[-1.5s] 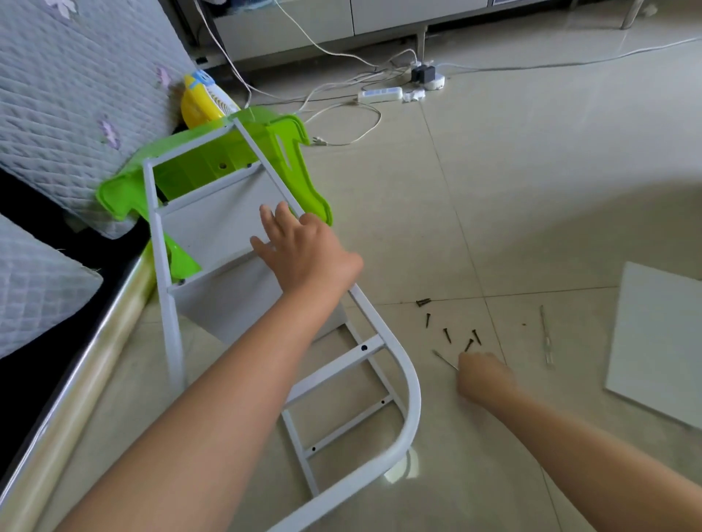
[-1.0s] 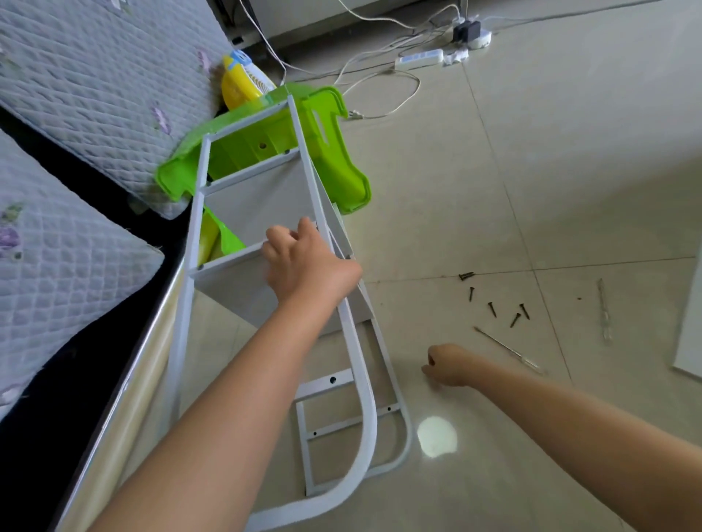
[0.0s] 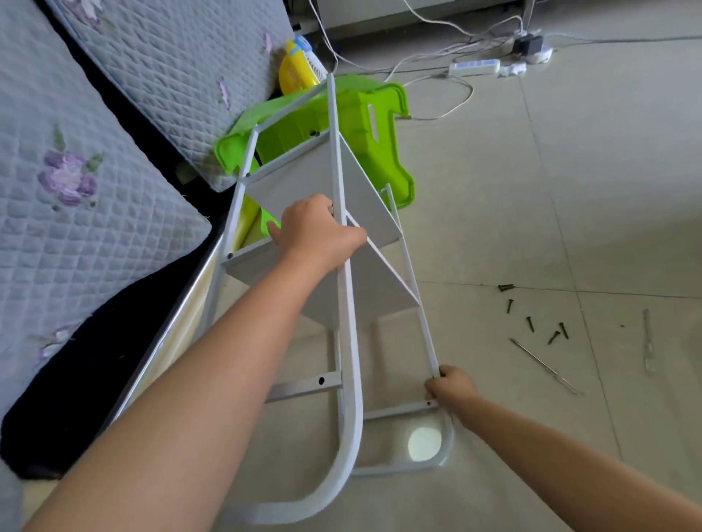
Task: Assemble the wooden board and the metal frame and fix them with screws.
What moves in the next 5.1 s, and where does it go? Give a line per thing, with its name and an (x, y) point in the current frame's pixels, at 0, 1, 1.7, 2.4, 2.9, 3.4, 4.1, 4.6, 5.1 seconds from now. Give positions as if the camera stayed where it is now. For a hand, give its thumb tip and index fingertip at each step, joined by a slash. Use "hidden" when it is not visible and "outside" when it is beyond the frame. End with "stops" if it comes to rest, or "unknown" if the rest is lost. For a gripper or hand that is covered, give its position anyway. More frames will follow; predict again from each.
white metal frame with shelf boards: (324, 280) (346, 330) (358, 345) (351, 331) (352, 317) (353, 322) (376, 284) (347, 277) (353, 293)
left hand: (350, 229)/(328, 223) (257, 336)/(254, 332) (359, 327)/(351, 317) (365, 304)/(359, 301) (440, 281)/(429, 297) (414, 276)/(419, 283) (319, 239)/(323, 243) (298, 257)/(268, 224) (311, 273)/(287, 274)
right hand: (430, 387)/(428, 389) (442, 294)/(444, 265) (448, 313)/(445, 310) (480, 332)/(478, 338) (497, 335)/(494, 340) (464, 325)/(462, 298) (425, 239)/(437, 237) (376, 229)/(373, 217) (394, 245)/(391, 221)

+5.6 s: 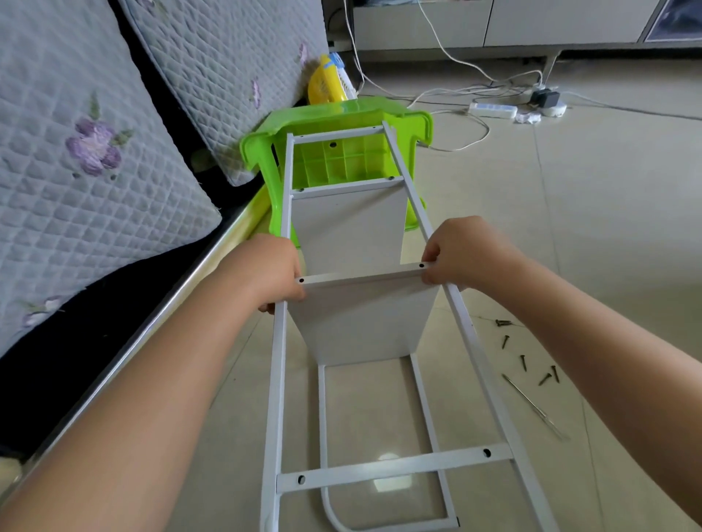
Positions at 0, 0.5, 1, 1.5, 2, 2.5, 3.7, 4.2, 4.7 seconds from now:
white metal frame with shelf boards: (362, 313) (385, 288) (347, 270) (351, 267) (352, 272) (358, 279) (362, 284) (358, 284) (362, 277)
black screw: (544, 378) (544, 378) (544, 378) (544, 378) (544, 378) (544, 378) (543, 381) (507, 313) (459, 222)
left hand: (296, 286)/(279, 287) (336, 243)/(322, 245) (299, 243)/(276, 249) (309, 242)/(294, 243) (304, 239)/(288, 241) (300, 241)/(287, 241) (432, 227)/(426, 194) (431, 228)/(425, 195) (344, 235)/(351, 233)
right hand: (426, 270)/(427, 274) (459, 258)/(471, 263) (405, 221)/(413, 217) (418, 222)/(422, 228) (421, 216)/(428, 228) (424, 227)/(422, 228) (553, 389)/(545, 386) (546, 382)/(540, 380) (462, 224)/(457, 226)

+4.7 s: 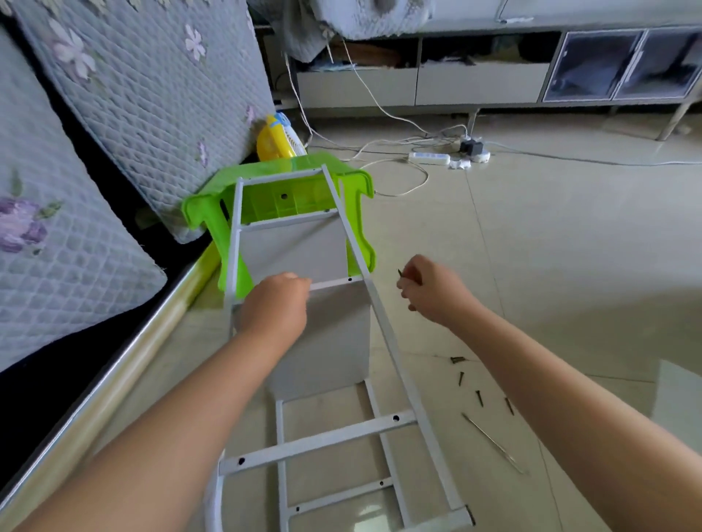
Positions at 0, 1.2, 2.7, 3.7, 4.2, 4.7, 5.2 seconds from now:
white metal frame with shelf boards: (313, 335) (303, 337) (297, 338) (300, 336) (307, 339) stops
clear-handled screwdriver: (494, 443) (494, 443) (494, 443) (494, 443) (494, 443) (500, 452) (458, 306)
black screw: (400, 273) (358, 279) (341, 282) (349, 283) stops
left hand: (292, 294)/(299, 291) (240, 309)/(253, 301) (236, 310)/(255, 299) (235, 315)/(256, 300) (322, 299)/(306, 264) (344, 305)/(322, 263) (342, 304)/(325, 262)
right hand: (402, 276)/(399, 277) (375, 274)/(371, 274) (356, 268)/(362, 281) (346, 273)/(362, 271) (434, 291)/(433, 302) (520, 466)/(514, 459) (470, 296)/(463, 299)

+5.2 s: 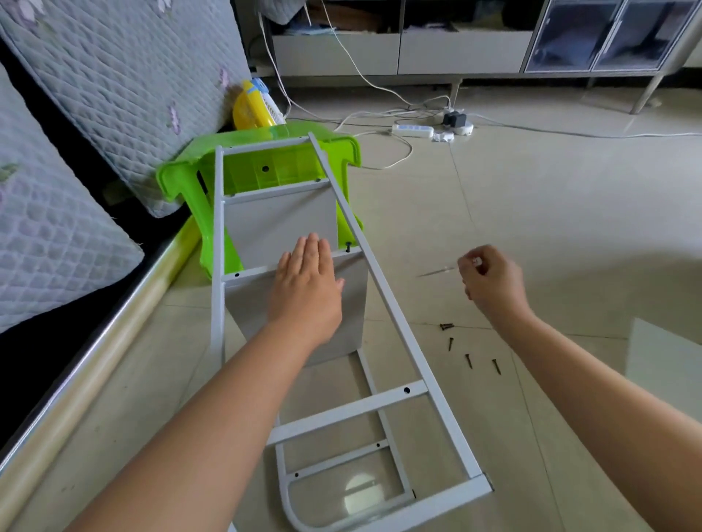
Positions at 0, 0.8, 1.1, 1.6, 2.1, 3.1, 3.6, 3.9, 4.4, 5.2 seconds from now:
clear-handled screwdriver: (453, 268) (366, 206) (361, 196) (343, 195) (322, 189) (317, 204) (313, 202) (331, 200) (302, 204) (318, 212)
left hand: (337, 269)/(317, 227) (334, 274)/(319, 232) (333, 275)/(320, 234) (332, 277)/(320, 234) (301, 274)/(292, 234) (300, 281)/(290, 239) stops
right hand: (464, 258)/(457, 262) (381, 182)/(387, 189) (383, 172)/(386, 179) (335, 161)/(352, 160) (344, 176)/(340, 180) (313, 173)/(346, 183) (340, 186)/(356, 182) (346, 172)/(367, 186) (315, 183)/(331, 183) (331, 183)/(354, 176)

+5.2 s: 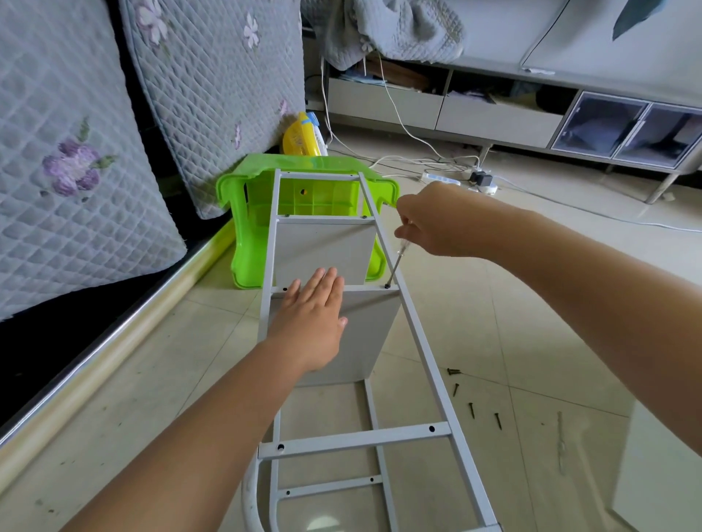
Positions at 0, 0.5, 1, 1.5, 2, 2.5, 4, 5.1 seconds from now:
right hand: (393, 223)/(411, 220) (400, 229)/(405, 229) (402, 230)/(398, 220) (412, 224)/(417, 231) (399, 243)/(415, 242) (409, 241)/(416, 249) (411, 240)/(406, 242) (399, 230)/(411, 241)

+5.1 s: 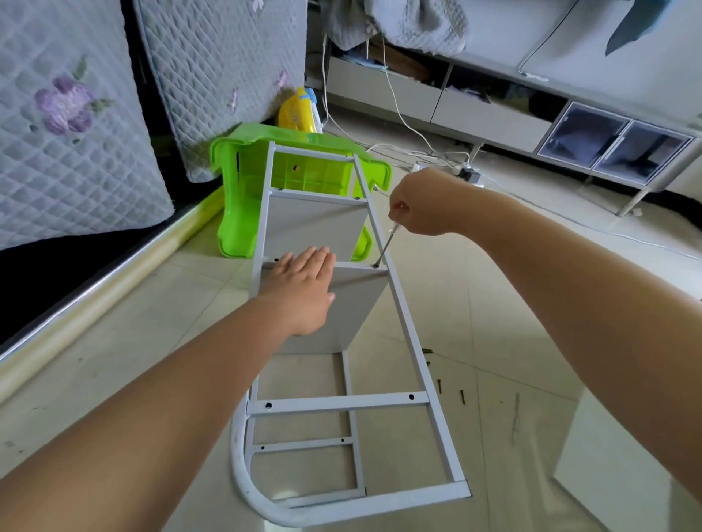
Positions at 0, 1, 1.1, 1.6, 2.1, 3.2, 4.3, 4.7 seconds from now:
clear-handled screwdriver: (395, 228) (395, 232) (394, 237) (395, 229) (407, 238) (434, 234) (418, 421) (415, 420)
left hand: (330, 284)/(329, 243) (333, 284)/(330, 243) (334, 284)/(330, 244) (332, 285)/(330, 245) (332, 285)/(330, 244) (340, 283)/(329, 245) (419, 256)/(393, 227) (410, 254)/(392, 232)
right hand: (392, 201)/(401, 215) (398, 210)/(407, 233) (395, 215)/(398, 226) (394, 208)/(406, 220) (406, 212)/(415, 224) (452, 215)/(461, 235) (430, 421)/(430, 425) (440, 379)/(439, 375)

